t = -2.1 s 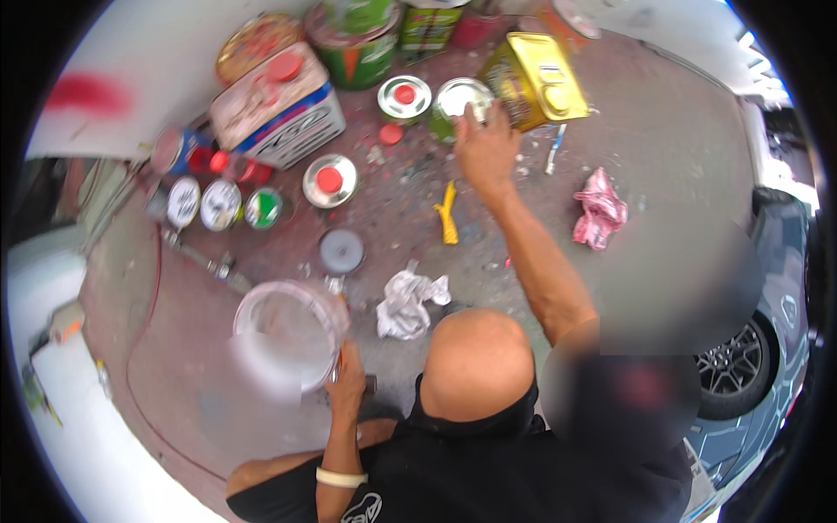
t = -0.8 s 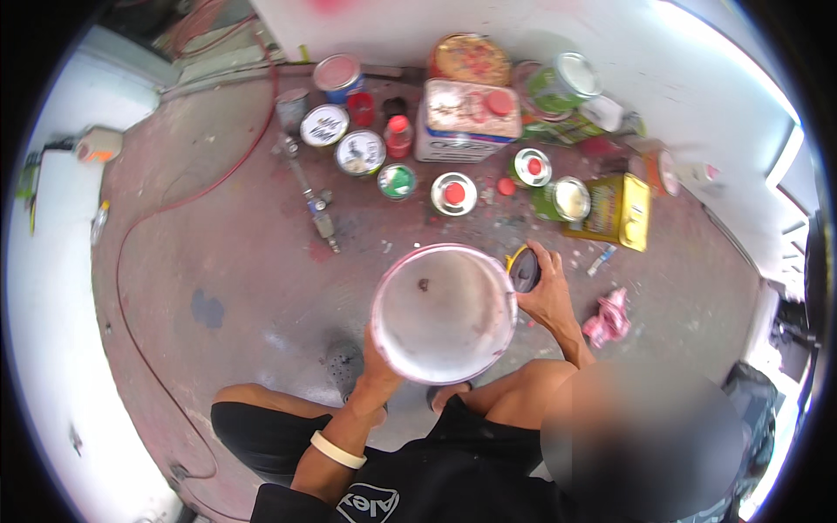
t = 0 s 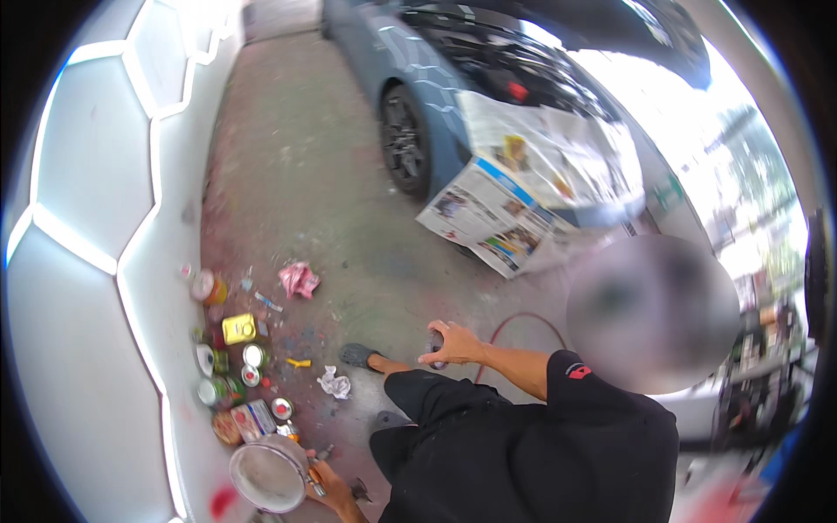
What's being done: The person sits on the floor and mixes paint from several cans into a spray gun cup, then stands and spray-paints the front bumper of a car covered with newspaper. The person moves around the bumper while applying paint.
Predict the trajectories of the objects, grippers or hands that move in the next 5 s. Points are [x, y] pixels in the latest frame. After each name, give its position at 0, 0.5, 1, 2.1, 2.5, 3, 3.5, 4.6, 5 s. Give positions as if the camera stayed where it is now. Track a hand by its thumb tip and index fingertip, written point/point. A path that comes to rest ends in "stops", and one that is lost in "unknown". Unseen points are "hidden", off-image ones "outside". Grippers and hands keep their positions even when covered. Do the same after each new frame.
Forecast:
orange spray gun with paint cup: [277, 475] [378, 411] [525, 438] [658, 436] [685, 396] [697, 358] [709, 342] [717, 277] [718, 268]
round grey cup lid: [437, 346] [573, 424] [580, 488] [611, 516] [659, 471] [697, 417] [717, 378] [734, 293] [740, 263]
left hand: [320, 462]/[315, 452] [411, 444]/[416, 438] [522, 465]/[528, 457] [651, 437]/[654, 433] [680, 398]/[682, 396] [693, 365]/[694, 364] [706, 339]/[708, 337] [716, 278]/[717, 275] [717, 266]/[717, 263]
right hand: [424, 361]/[436, 329] [558, 421]/[578, 422] [580, 483]/[579, 489] [623, 518]/[606, 513] [665, 480]/[656, 468] [702, 426]/[694, 415] [722, 385]/[715, 375] [737, 296]/[731, 293] [740, 265]/[739, 263]

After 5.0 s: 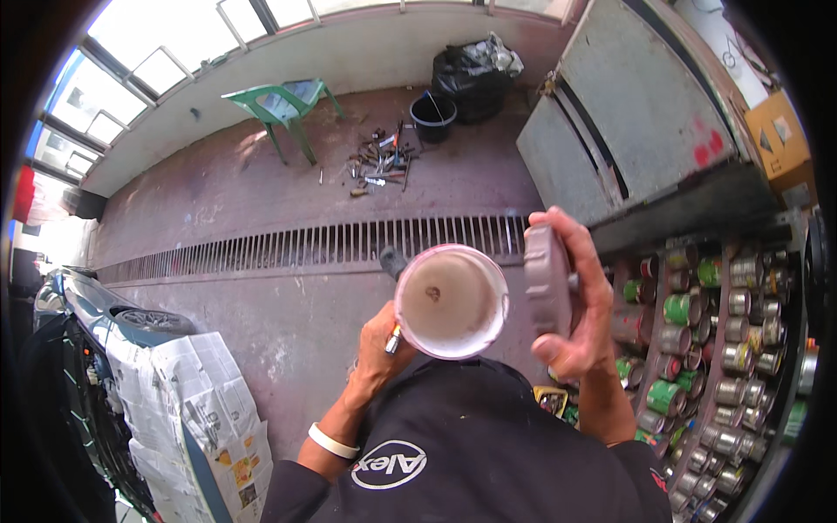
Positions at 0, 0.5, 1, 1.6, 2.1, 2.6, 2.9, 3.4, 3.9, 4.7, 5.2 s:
orange spray gun with paint cup: [447, 303] [390, 158] [362, 115] [367, 109] [384, 166] [430, 308] [437, 397] [490, 477] [482, 489] [395, 472] [455, 468]
round grey cup lid: [549, 281] [403, 75] [364, 38] [355, 28] [366, 85] [409, 300] [397, 391] [498, 493] [509, 493] [417, 471] [474, 466]
blue bucket: [327, 481] [327, 481] [327, 481] [327, 481] [327, 481] [327, 481] [327, 481] [327, 481] [327, 481] [338, 497] [404, 520]
left hand: [422, 333]/[417, 308] [388, 174]/[387, 155] [368, 127]/[355, 119] [383, 117]/[370, 118] [404, 176]/[393, 175] [449, 310]/[425, 316] [451, 395]/[438, 401] [482, 468]/[479, 473] [465, 485]/[469, 485] [388, 475]/[386, 473] [438, 474]/[439, 468]
right hand: [531, 343]/[549, 214] [410, 113]/[376, 57] [387, 55]/[334, 38] [375, 42]/[324, 34] [403, 98]/[335, 100] [444, 297]/[387, 332] [389, 446]/[344, 461] [371, 498]/[372, 490] [343, 501]/[336, 495] [344, 504]/[339, 502] [410, 512]/[405, 507]

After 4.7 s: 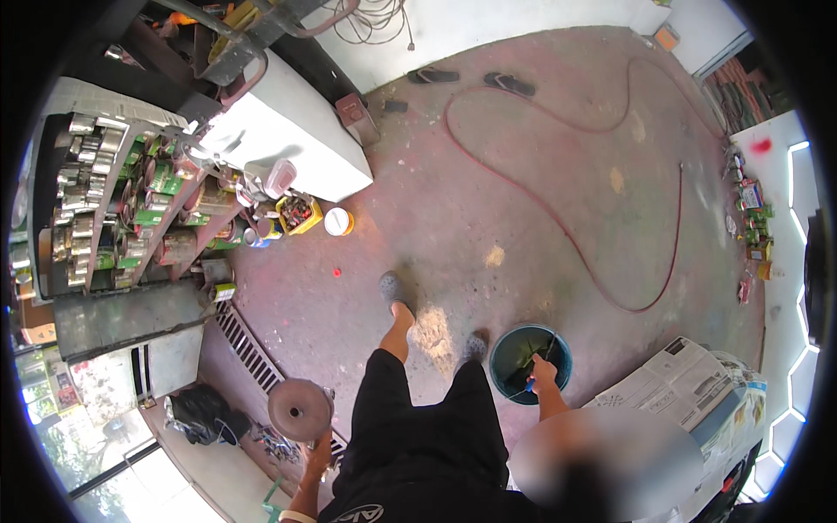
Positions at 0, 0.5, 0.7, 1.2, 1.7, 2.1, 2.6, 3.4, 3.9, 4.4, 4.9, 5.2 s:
orange spray gun with paint cup: [314, 429] [284, 362] [260, 355] [255, 346] [311, 291] [401, 195] [543, 135] [662, 95] [672, 100] [680, 104] [687, 107] [712, 93]
round grey cup lid: [298, 409] [262, 354] [245, 338] [232, 340] [304, 267] [393, 160] [542, 99] [670, 97] hidden hidden hidden [710, 77]
blue bucket: [530, 363] [475, 296] [432, 256] [375, 202] [396, 200] stops
red air hose: [543, 209] [543, 209] [543, 209] [543, 209] [543, 209] [543, 209] [543, 209] [543, 209] [543, 209] [696, 211] [714, 218] [746, 214]
left hand: [326, 430]/[327, 432] [305, 371]/[307, 369] [275, 360]/[277, 358] [276, 347]/[277, 347] [323, 246]/[321, 247] [447, 189]/[439, 189] [548, 167]/[537, 168] [670, 107]/[664, 106] [682, 124]/[677, 126] [672, 122]/[666, 125] [688, 112]/[681, 115] [717, 96]/[709, 99]
right hand: [535, 353]/[534, 362] [467, 284]/[468, 294] [426, 248]/[426, 256] [379, 199]/[377, 204] [478, 258]/[480, 254] [559, 347]/[561, 341] [635, 331]/[630, 328] [717, 215]/[712, 220] [685, 175]/[682, 181] [671, 167]/[673, 172] [688, 162]/[688, 168] [727, 153]/[725, 159]

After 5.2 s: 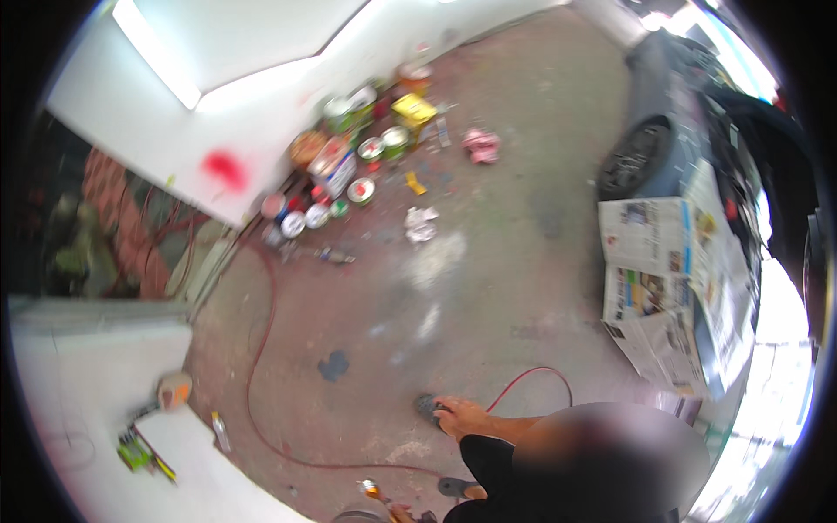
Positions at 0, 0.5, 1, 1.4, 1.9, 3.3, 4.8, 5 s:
orange spray gun with paint cup: [377, 499] [238, 385] hidden hidden hidden hidden outside outside
red air hose: [539, 369] [627, 471] outside hidden hidden outside outside outside
left hand: [394, 508]/[398, 500] [294, 401]/[315, 372] unknown
right hand: [438, 416]/[436, 401] [510, 440]/[514, 405] [647, 513]/[693, 484] outside outside outside outside outside

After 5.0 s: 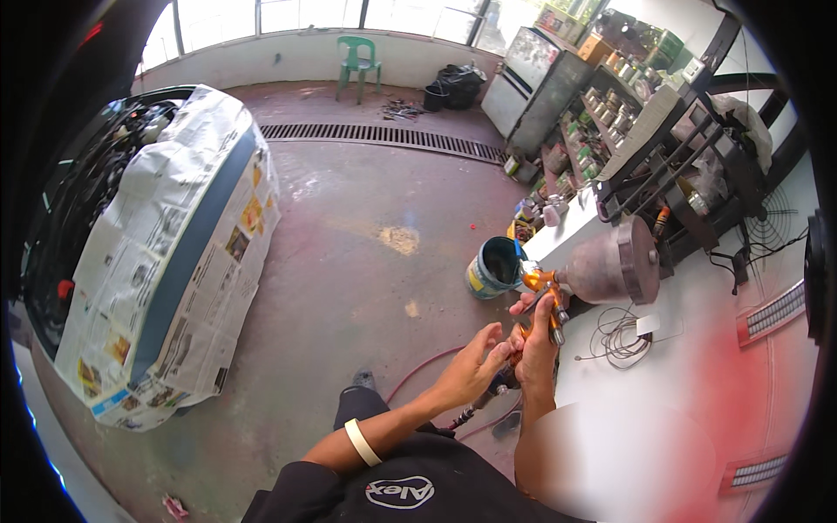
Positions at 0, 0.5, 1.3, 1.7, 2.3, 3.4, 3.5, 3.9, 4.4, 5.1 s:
orange spray gun with paint cup: [552, 290] [517, 155] [510, 72] [501, 54] [492, 47] [490, 67] [485, 71] [474, 85] [450, 117] [437, 209]
round grey cup lid: [641, 260] [566, 120] [536, 51] [522, 37] [501, 40] [498, 56] [492, 60] [475, 78] [435, 121] [472, 229]
red air hose: [425, 362] [453, 259] [483, 112] [478, 82] [489, 76] [453, 110] [452, 120] [449, 161] [463, 194] [432, 312]
left hand: [510, 350]/[498, 325] [489, 211]/[497, 216] [497, 99]/[503, 105] [467, 81]/[467, 89] [498, 51]/[491, 50] [469, 119]/[467, 129] [470, 119]/[467, 129] [461, 113]/[454, 123] [460, 136]/[455, 146] [416, 214]/[410, 224]
right hand: [551, 297]/[527, 299] [516, 151]/[501, 168] [508, 69]/[501, 81] [500, 50]/[495, 60] [490, 51]/[486, 57] [487, 62]/[482, 69] [481, 69]/[477, 75] [458, 89]/[454, 93] [450, 121]/[438, 126] [444, 192]/[434, 218]

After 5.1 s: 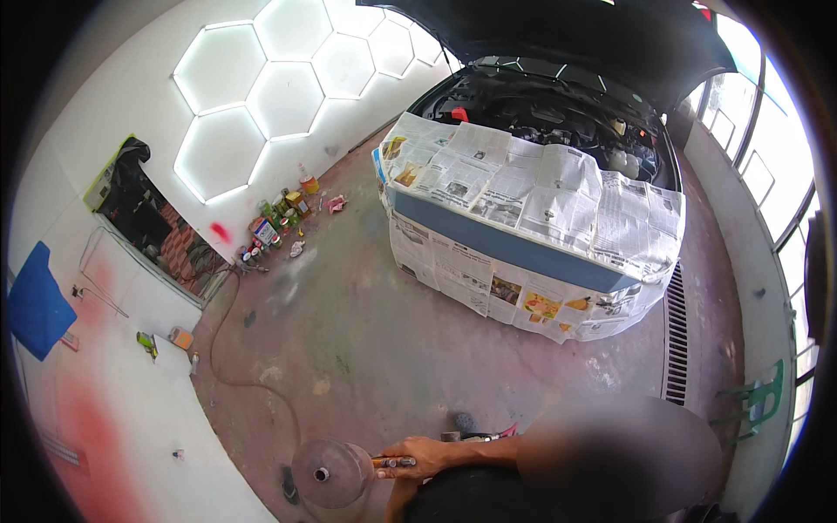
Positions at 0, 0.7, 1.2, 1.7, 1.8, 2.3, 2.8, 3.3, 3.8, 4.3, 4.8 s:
orange spray gun with paint cup: [377, 464] [267, 341] [233, 271] [240, 221] [247, 207] [309, 177] [282, 223] [264, 246] [308, 237] [325, 276] [327, 276]
round grey cup lid: [326, 473] [237, 334] [205, 266] [219, 209] [229, 194] [308, 161] [253, 210] [229, 234] [296, 240] [323, 282] [322, 279]
red air hose: [281, 399] [202, 325] [232, 304] [266, 267] [276, 256] [317, 217] [302, 211] [293, 241] [314, 212] [318, 233] [321, 232]
left hand: [433, 463]/[430, 455] [321, 355]/[320, 349] [272, 299]/[274, 293] [276, 247]/[280, 246] [284, 230]/[289, 230] [313, 213]/[317, 217] [275, 222]/[271, 229] [265, 236]/[260, 242] [299, 240]/[304, 250] [309, 219]/[321, 216] [310, 225]/[323, 219]
right hand: [381, 474]/[382, 463] [262, 343]/[269, 350] [228, 272]/[238, 280] [241, 221]/[250, 233] [248, 208]/[256, 218] [304, 176]/[312, 179] [279, 204]/[284, 213] [262, 229]/[271, 239] [308, 231]/[311, 240] [327, 270]/[326, 278] [328, 269]/[328, 278]

